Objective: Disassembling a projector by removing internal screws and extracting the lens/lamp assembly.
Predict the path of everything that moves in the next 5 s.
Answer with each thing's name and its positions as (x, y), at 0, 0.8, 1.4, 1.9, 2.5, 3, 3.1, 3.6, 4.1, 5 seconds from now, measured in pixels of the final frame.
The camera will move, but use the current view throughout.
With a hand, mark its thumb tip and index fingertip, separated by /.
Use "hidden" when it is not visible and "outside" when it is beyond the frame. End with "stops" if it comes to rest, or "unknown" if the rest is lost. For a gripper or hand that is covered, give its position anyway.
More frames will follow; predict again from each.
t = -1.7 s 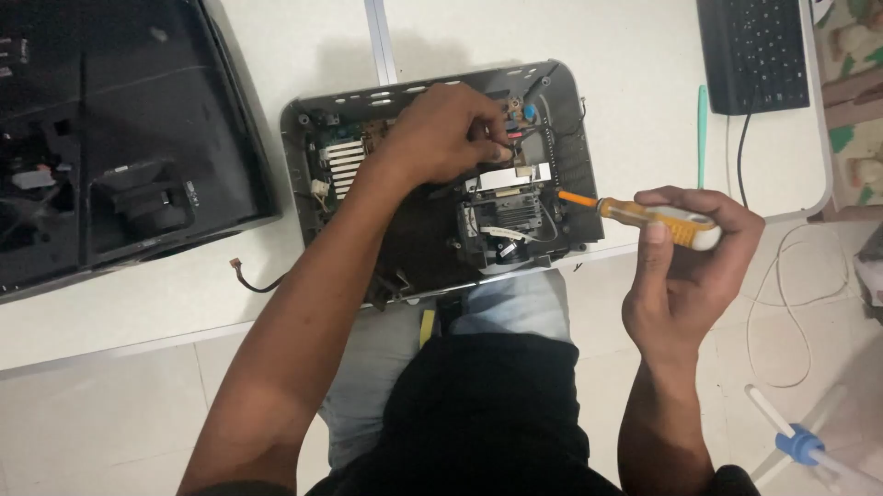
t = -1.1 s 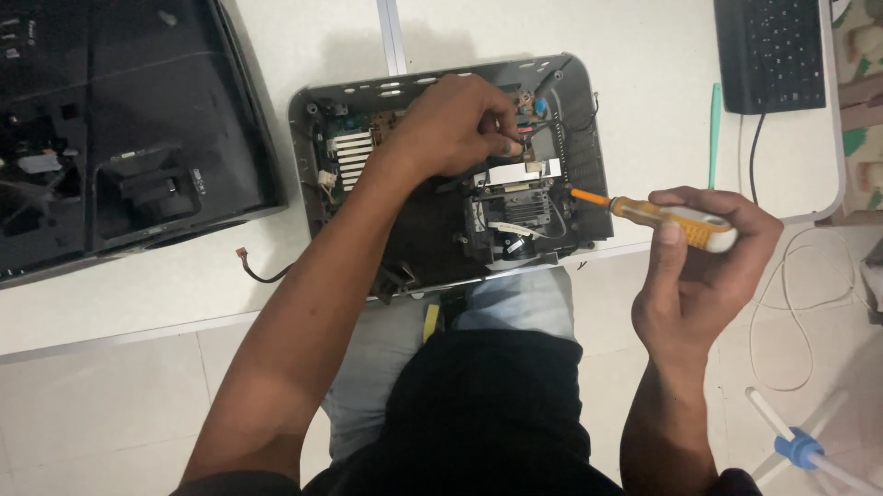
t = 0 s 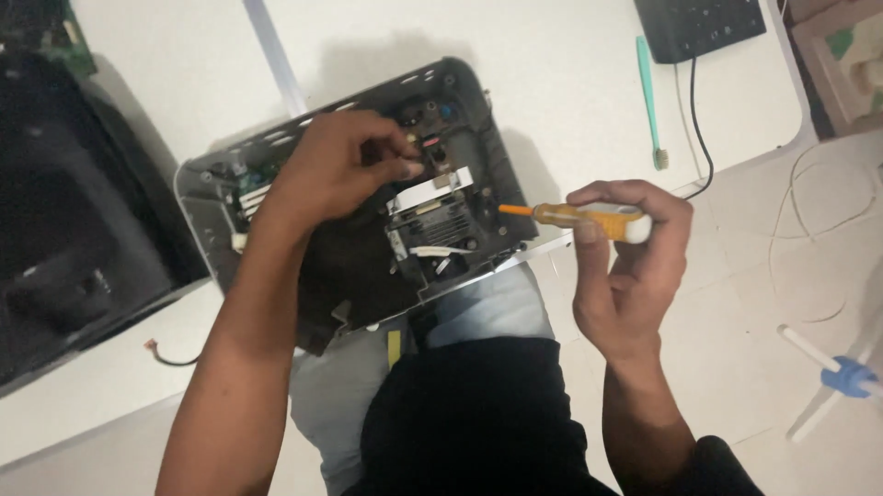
orange-handled screwdriver: (573, 218) (557, 190) (507, 197) (469, 207) (451, 196) (454, 193) (452, 187) (474, 193) (486, 188) (528, 180)
left hand: (416, 170)/(413, 160) (419, 170)/(415, 163) (422, 171)/(412, 168) (419, 169)/(412, 167) (417, 174)/(413, 169) (419, 177)/(412, 166) (420, 176)/(412, 172) (459, 214)/(456, 190) (460, 204)/(460, 196) (444, 199)/(461, 182)
right hand: (593, 218)/(612, 193) (570, 190)/(603, 161) (516, 192)/(539, 157) (460, 204)/(471, 195) (418, 214)/(472, 192) (454, 202)/(452, 174) (459, 186)/(464, 158) (496, 199)/(476, 151) (493, 182)/(495, 150) (531, 143)/(551, 118)

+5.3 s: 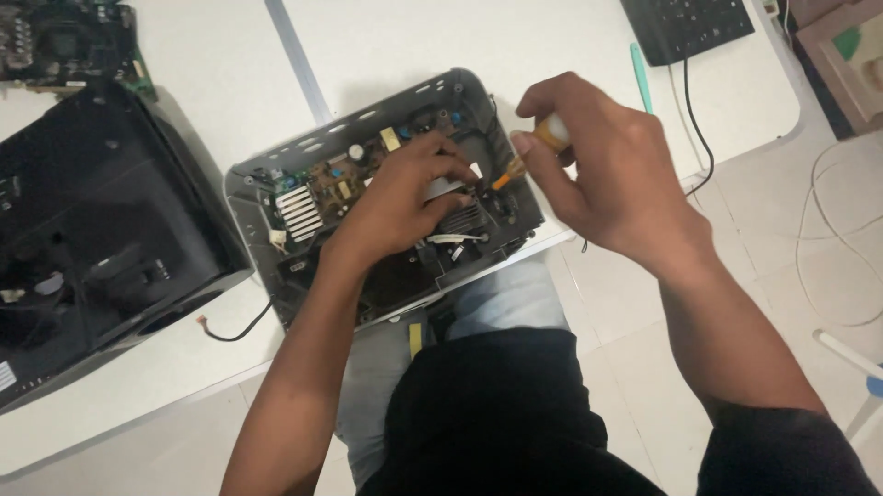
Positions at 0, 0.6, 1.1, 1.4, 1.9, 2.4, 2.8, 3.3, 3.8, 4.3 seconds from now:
orange-handled screwdriver: (524, 160) (506, 160) (503, 165) (501, 171) (498, 168) (517, 159) (528, 153) (568, 121) (537, 127) (451, 254)
left hand: (470, 201)/(474, 187) (466, 197)/(476, 184) (470, 196)/(478, 184) (470, 199)/(478, 185) (470, 196)/(475, 187) (470, 198)/(477, 180) (486, 202)/(487, 168) (326, 136)/(328, 109) (271, 277)/(245, 273) (324, 282)/(308, 275)
right hand: (522, 140)/(527, 116) (498, 143)/(499, 124) (488, 159)/(497, 139) (505, 178)/(494, 155) (473, 182)/(507, 158) (500, 148)/(530, 133) (521, 130)/(552, 119) (640, 99)/(627, 116) (562, 150)/(568, 131) (488, 246)/(484, 235)

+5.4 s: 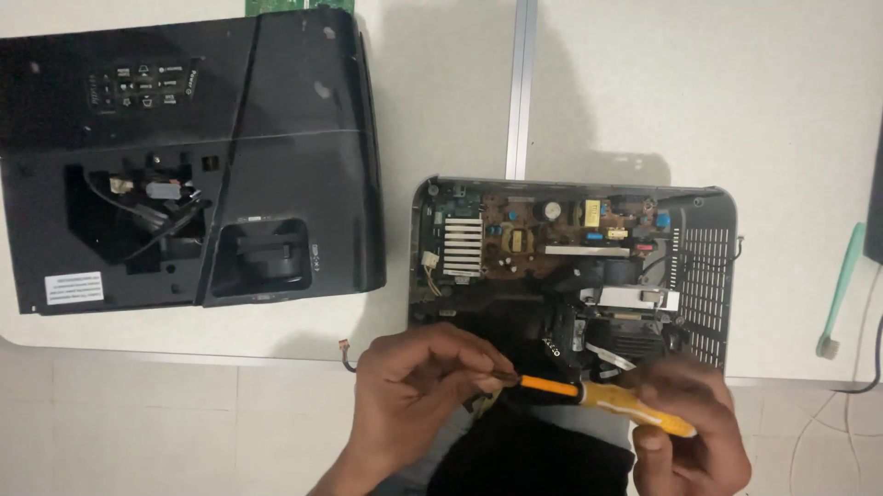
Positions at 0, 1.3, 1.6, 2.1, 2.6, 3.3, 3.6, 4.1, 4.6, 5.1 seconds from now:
orange-handled screwdriver: (600, 397) (701, 362) (681, 360) (673, 356) (665, 350) (663, 350) (660, 350) (653, 355) (669, 365) (821, 350)
open grey projector chassis: (573, 278) (562, 278) (561, 275) (561, 275) (560, 275) (556, 278) (548, 277) (544, 281) (542, 280) (535, 278)
small metal screw: (508, 378) (730, 306) (695, 305) (676, 303) (663, 297) (658, 295) (649, 297) (630, 297) (656, 314) outside
left hand: (492, 377)/(486, 364) (470, 229)/(514, 160) (485, 239)/(533, 142) (484, 233)/(521, 166) (483, 230)/(510, 177) (543, 233)/(547, 164) (548, 218)/(555, 181) (556, 222)/(560, 180) (556, 230)/(558, 181) (621, 230)/(637, 174)
right hand: (651, 425)/(643, 392) (711, 388)/(695, 356) (693, 385)/(671, 358) (685, 380)/(667, 356) (681, 377)/(665, 351) (683, 378)/(663, 352) (678, 377)/(659, 349) (677, 381)/(655, 353) (689, 391)/(668, 362) (829, 386)/(789, 346)

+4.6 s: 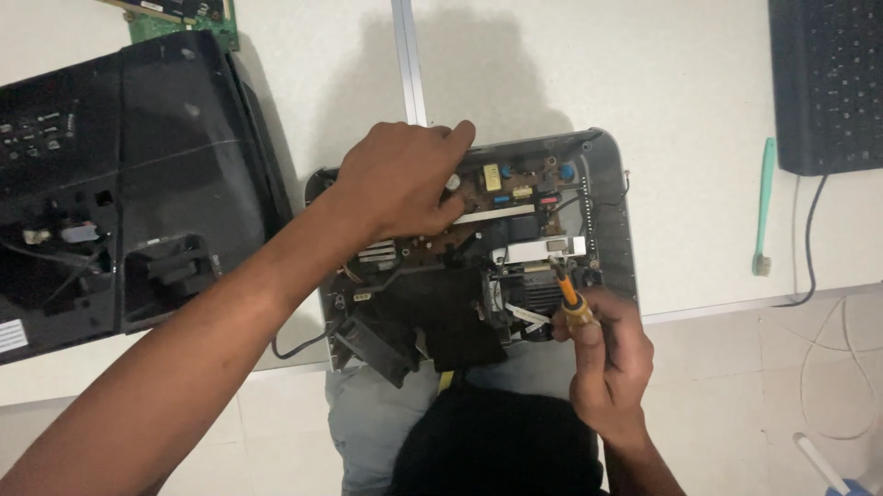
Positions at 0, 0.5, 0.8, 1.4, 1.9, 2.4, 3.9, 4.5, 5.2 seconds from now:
orange-handled screwdriver: (574, 304) (706, 261) (696, 265) (675, 269) (679, 275) (680, 277) (705, 243) (659, 307) (555, 413)
small metal screw: (555, 259) (764, 188) (744, 201) (708, 215) (730, 219) (728, 220) (673, 155) hidden hidden
left hand: (461, 199)/(453, 152) (520, 187)/(524, 131) (529, 171)/(541, 133) (529, 175)/(530, 150) (518, 175)/(526, 160) (529, 177)/(523, 154) (535, 182)/(547, 160) (596, 241)/(606, 235) (340, 456)/(362, 470)
right hand: (590, 325)/(576, 303) (714, 294)/(683, 265) (703, 299)/(670, 267) (686, 305)/(658, 267) (692, 307)/(661, 267) (689, 310)/(659, 268) (715, 271)/(726, 255) (680, 332)/(680, 320) (582, 439)/(574, 411)

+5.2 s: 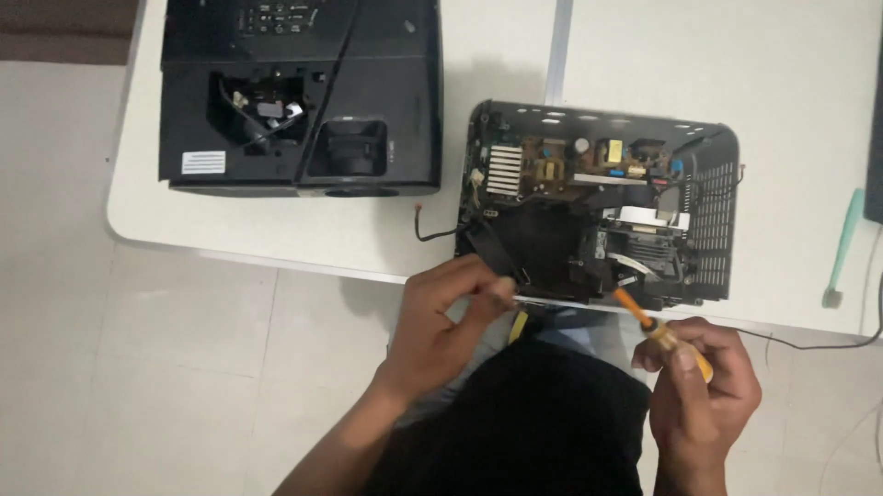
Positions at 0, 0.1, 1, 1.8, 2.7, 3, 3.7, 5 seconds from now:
orange-handled screwdriver: (655, 331) (646, 335) (718, 287) (724, 283) (686, 289) (683, 291) (743, 305) (852, 329)
left hand: (505, 282)/(510, 307) (491, 273)/(502, 299) (542, 251)/(545, 235) (528, 304)/(529, 244) (514, 279)/(491, 217) (522, 295)/(483, 214) (624, 373)/(592, 384) (619, 376)/(607, 364)
right hand: (683, 349)/(671, 335) (670, 346)/(665, 334) (722, 310)/(682, 296) (726, 308)/(693, 294) (691, 312)/(659, 298) (690, 315)/(655, 298) (760, 324)/(715, 321) (872, 353)/outside

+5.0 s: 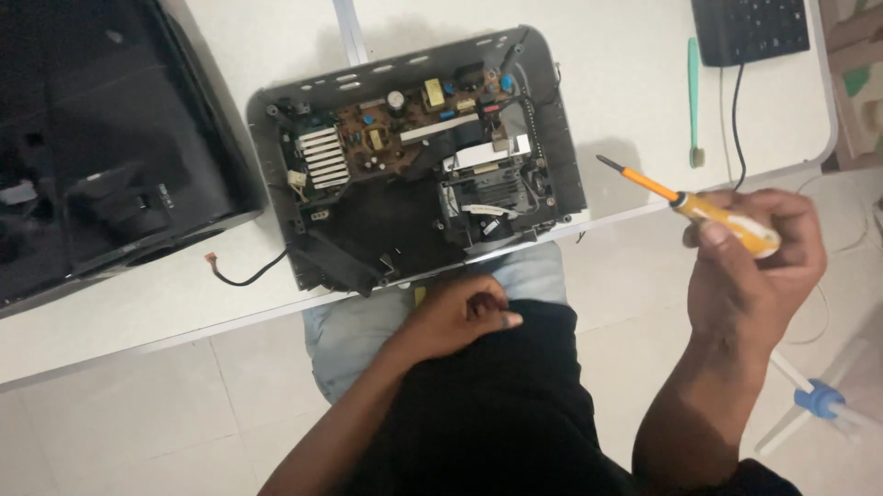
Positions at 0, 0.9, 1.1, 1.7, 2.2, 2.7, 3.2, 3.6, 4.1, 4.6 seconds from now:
orange-handled screwdriver: (686, 205) (656, 188) (651, 186) (627, 193) (607, 200) (607, 195) (611, 191) (607, 194) (580, 171) (574, 164)
left hand: (517, 322)/(505, 313) (503, 300)/(492, 304) stops
right hand: (706, 224)/(743, 209) (660, 161)/(722, 148) (656, 162)/(712, 146) (619, 179)/(662, 162) (614, 172)/(631, 187) (617, 174)/(632, 168) (627, 173)/(646, 154) (624, 170)/(647, 169) (618, 133)/(625, 150) (615, 129)/(628, 143)

